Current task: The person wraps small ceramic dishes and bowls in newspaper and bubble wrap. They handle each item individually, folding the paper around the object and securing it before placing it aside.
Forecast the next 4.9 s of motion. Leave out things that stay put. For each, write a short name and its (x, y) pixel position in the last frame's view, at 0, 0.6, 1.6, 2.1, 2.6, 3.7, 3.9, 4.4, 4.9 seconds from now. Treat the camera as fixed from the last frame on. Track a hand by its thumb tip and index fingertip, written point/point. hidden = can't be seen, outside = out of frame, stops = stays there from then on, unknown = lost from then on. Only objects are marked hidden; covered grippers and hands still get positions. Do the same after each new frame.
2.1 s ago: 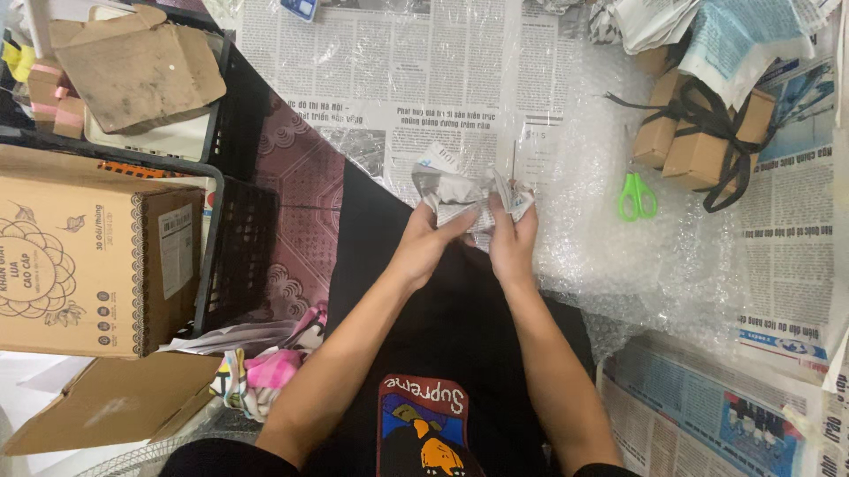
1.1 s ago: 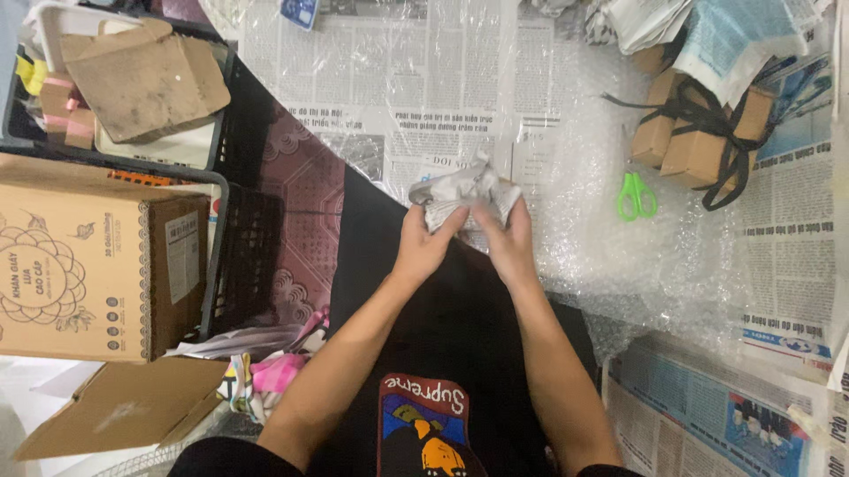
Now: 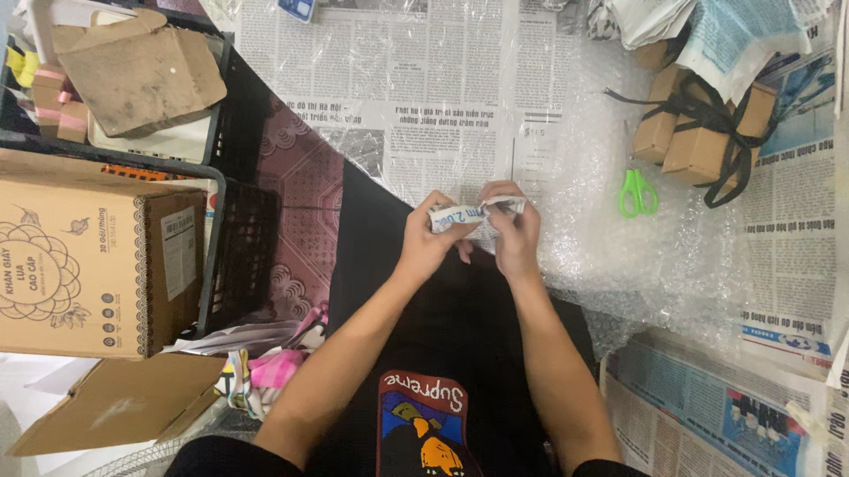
crumpled newspaper bundle: (476, 216) (473, 217) (466, 214) (470, 216) (460, 216) (451, 201) (457, 206) (456, 221) (473, 226)
left hand: (472, 223)/(459, 216) (475, 216)/(477, 208) (468, 216)/(466, 202) (489, 229)/(475, 205) (488, 208)/(472, 202) (477, 168)/(457, 180) (492, 185)/(471, 190) (488, 221)/(478, 210) (505, 227)/(489, 214)
right hand: (492, 209)/(489, 197) (491, 191)/(500, 213) (479, 199)/(490, 203) (506, 186)/(504, 209) (513, 181)/(486, 194) (447, 243)/(460, 206) (455, 228)/(467, 201) (441, 241)/(446, 220) (439, 255)/(442, 236)

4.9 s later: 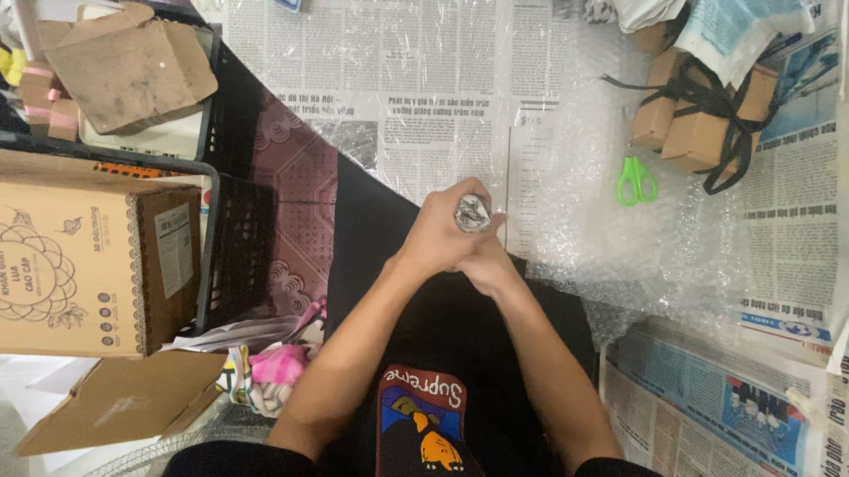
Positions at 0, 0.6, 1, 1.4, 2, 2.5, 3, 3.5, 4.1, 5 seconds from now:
crumpled newspaper bundle: (471, 221) (471, 221) (460, 220) (468, 226) (472, 231) (477, 233) (481, 232) (467, 238) (456, 241) (467, 239)
left hand: (502, 222)/(486, 209) (506, 217)/(488, 206) (486, 189)/(464, 187) (505, 233)/(484, 224) (510, 244)/(492, 230) (510, 246)/(498, 230) (523, 235)/(497, 221) (509, 248)/(492, 234) (438, 196)/(482, 242) (468, 221)/(483, 225)
right hand: (437, 251)/(440, 232) (437, 261)/(443, 215) (448, 275)/(451, 233) (448, 264)/(451, 237) (446, 266)/(446, 247) (452, 257)/(456, 232) (445, 241)/(441, 225) (457, 235)/(460, 231) (472, 221)/(478, 209) (495, 224)/(497, 207)

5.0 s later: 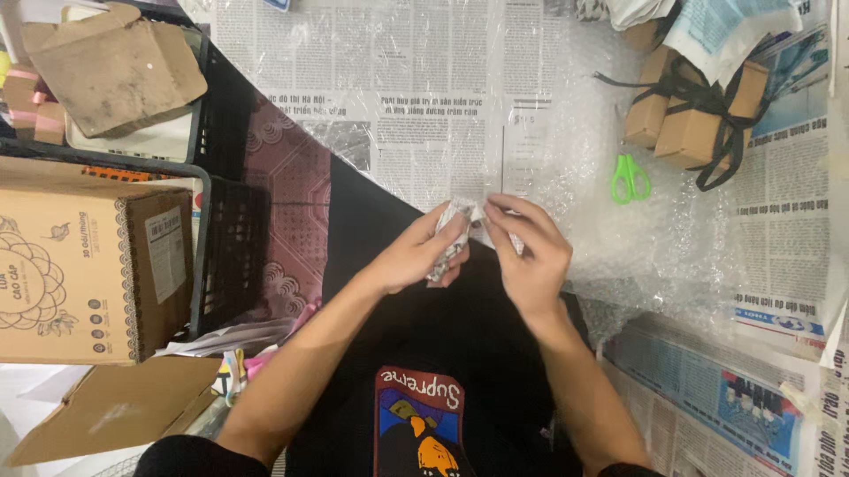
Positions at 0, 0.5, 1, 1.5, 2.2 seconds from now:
crumpled newspaper bundle: (460, 236) (472, 234) (479, 231) (473, 249) (461, 233)
left hand: (462, 218)/(477, 221) (475, 237)/(481, 226) (479, 247)/(462, 225) (478, 273)/(484, 240) (478, 239)/(470, 250)
right hand: (488, 221)/(490, 204) (505, 240)/(502, 229) (510, 237)/(503, 214) (499, 265)/(505, 238) (503, 239)/(481, 215)

